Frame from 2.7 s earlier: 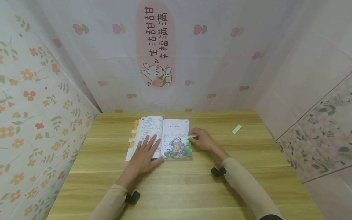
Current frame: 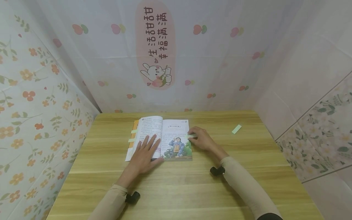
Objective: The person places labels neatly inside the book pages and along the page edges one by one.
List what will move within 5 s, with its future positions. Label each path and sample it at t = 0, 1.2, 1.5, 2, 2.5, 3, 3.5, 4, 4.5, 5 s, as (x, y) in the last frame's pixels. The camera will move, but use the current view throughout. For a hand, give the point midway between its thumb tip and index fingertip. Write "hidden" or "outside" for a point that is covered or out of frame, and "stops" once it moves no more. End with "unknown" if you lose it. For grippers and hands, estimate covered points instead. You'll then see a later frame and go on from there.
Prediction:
right hand: (190, 137) (188, 143) (187, 144) (186, 143) (186, 144) (188, 144) (191, 143) (193, 142) (194, 145) (189, 155)

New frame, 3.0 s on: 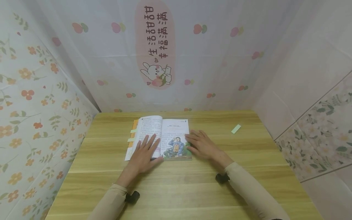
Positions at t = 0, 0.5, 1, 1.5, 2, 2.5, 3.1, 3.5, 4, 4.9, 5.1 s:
right hand: (188, 143) (190, 143) (192, 142) (194, 145) (189, 154) (188, 155) (188, 156) (189, 156) (192, 158) (189, 152) (187, 149)

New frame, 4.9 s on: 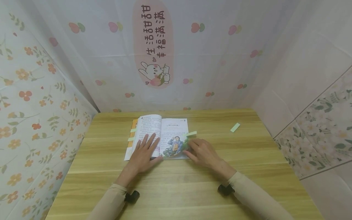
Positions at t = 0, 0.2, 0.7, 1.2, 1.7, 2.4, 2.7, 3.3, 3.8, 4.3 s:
right hand: (188, 151) (186, 148) (181, 147) (176, 147) (169, 148) (164, 151) (163, 153) (162, 157) (163, 158) (169, 156)

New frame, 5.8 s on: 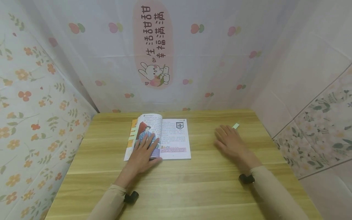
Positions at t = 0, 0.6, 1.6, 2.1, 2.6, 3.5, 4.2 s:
right hand: (218, 136) (232, 128) (234, 127) stops

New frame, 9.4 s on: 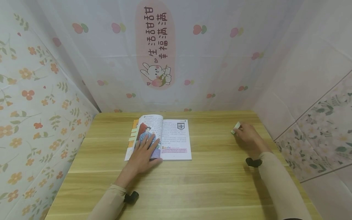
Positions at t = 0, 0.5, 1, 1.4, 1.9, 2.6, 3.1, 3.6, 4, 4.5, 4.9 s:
light green sticky label: (236, 127) (235, 127) (229, 126) (223, 128) (219, 129) (210, 133) (204, 133) (203, 134) stops
right hand: (237, 130) (236, 127) (232, 128) (225, 129) (220, 129) (213, 133) (206, 133) (203, 134) (202, 134) stops

